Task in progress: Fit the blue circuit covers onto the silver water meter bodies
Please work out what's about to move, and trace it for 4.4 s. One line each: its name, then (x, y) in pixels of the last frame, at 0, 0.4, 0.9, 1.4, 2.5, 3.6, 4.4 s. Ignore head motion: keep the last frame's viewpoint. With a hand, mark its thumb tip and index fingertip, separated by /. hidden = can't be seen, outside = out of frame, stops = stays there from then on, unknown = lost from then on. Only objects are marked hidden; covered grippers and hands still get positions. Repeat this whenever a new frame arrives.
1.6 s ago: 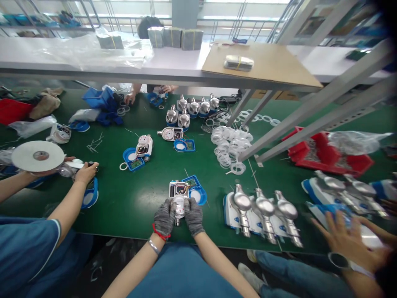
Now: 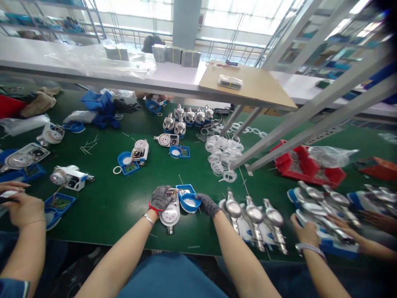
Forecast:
silver water meter body: (169, 209) (170, 213) (168, 212) (166, 212) (166, 213) (161, 211) (168, 212)
blue circuit cover: (187, 199) (170, 198) (154, 205) (146, 205) (166, 203) (145, 204) (159, 202)
left hand: (177, 194)/(173, 189) (172, 197)/(169, 191) (171, 197)/(171, 191) (165, 201)/(168, 193) (164, 198)/(165, 195) (160, 203)/(154, 196) (163, 202)/(160, 195)
right hand: (193, 196)/(191, 198) (188, 194)/(185, 187) (179, 201)/(178, 189) (174, 199)/(175, 187) (211, 203)/(206, 197) (160, 212)/(164, 197) (171, 187)/(167, 192)

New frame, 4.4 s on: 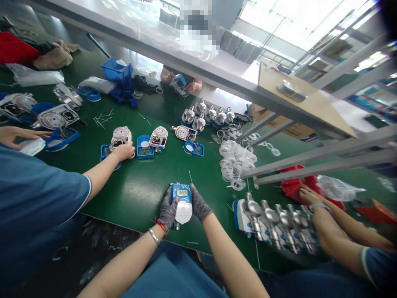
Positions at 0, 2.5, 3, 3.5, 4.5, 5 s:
silver water meter body: (181, 209) (214, 211) (241, 211) stops
blue circuit cover: (182, 199) (202, 221) (226, 216) stops
silver water meter body: (121, 139) (121, 139) (121, 139) (138, 162) (159, 191) (161, 192)
blue circuit cover: (109, 155) (109, 155) (109, 155) hidden hidden (186, 219)
left hand: (178, 197)/(173, 188) (216, 217)/(211, 207) (231, 197)/(225, 189) unknown
right hand: (189, 185)/(182, 188) (228, 219)/(227, 214) (249, 234)/(248, 226) (219, 215)/(218, 207) unknown

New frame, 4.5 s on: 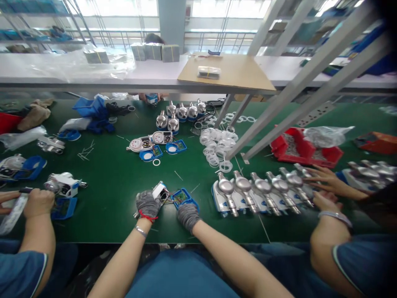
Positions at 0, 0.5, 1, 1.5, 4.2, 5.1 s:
silver water meter body: (155, 198) (158, 198) (158, 200) (160, 202) (167, 210) (167, 211)
blue circuit cover: hidden (177, 215) (177, 215) (177, 215) (175, 194) (171, 197)
left hand: (159, 196)/(153, 196) (162, 199)/(155, 194) (161, 200)/(153, 195) (161, 196)/(155, 194) (166, 193)/(162, 183) (157, 199)/(159, 194)

